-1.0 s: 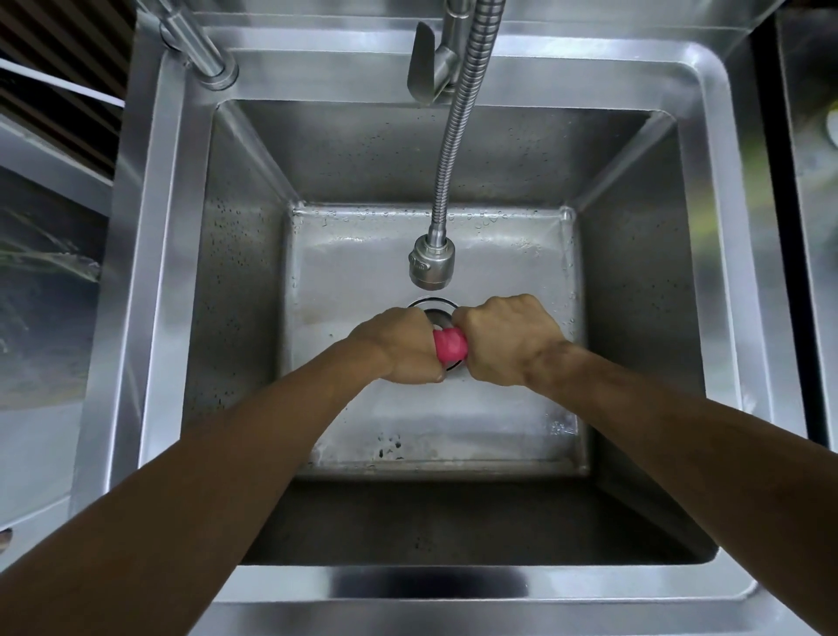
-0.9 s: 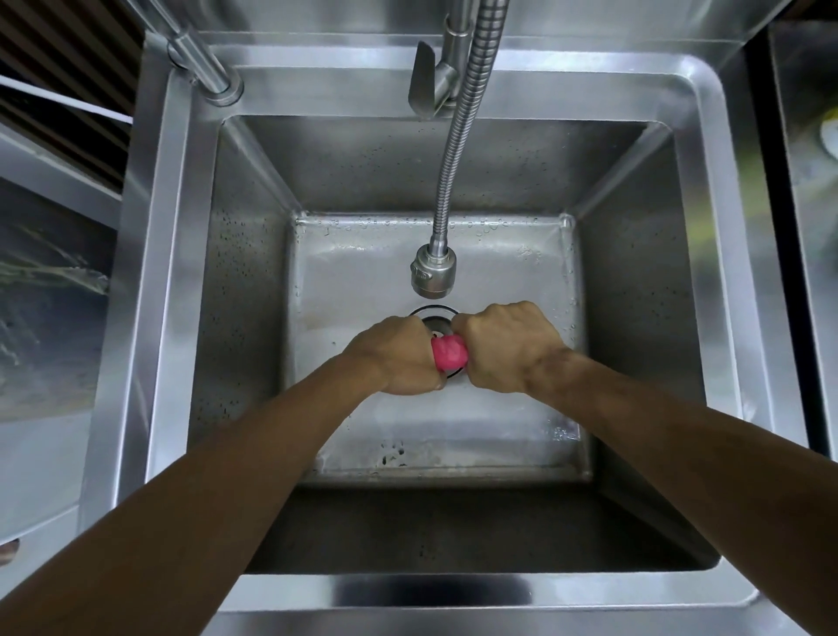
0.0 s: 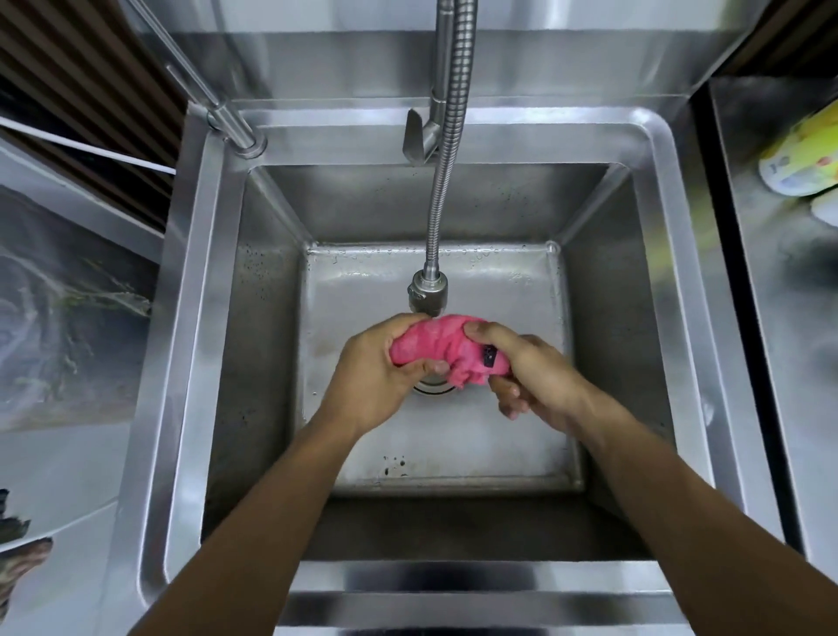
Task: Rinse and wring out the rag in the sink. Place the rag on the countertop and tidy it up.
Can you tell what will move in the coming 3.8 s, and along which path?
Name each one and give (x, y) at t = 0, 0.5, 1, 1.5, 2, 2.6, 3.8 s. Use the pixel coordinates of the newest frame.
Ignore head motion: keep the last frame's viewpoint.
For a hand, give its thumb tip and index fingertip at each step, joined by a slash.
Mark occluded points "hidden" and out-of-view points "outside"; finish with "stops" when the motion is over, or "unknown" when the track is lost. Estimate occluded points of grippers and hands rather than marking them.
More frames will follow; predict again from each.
pink rag: (448, 348) (465, 372) (461, 366) (470, 369) outside outside outside
left hand: (449, 370)/(439, 326) (466, 383)/(456, 392) (453, 365)/(443, 316) (435, 361)/(431, 333) (826, 599)/outside outside outside
right hand: (465, 329)/(484, 385) (456, 420)/(499, 302) (505, 310)/(504, 366) (524, 357)/(538, 331) outside outside outside

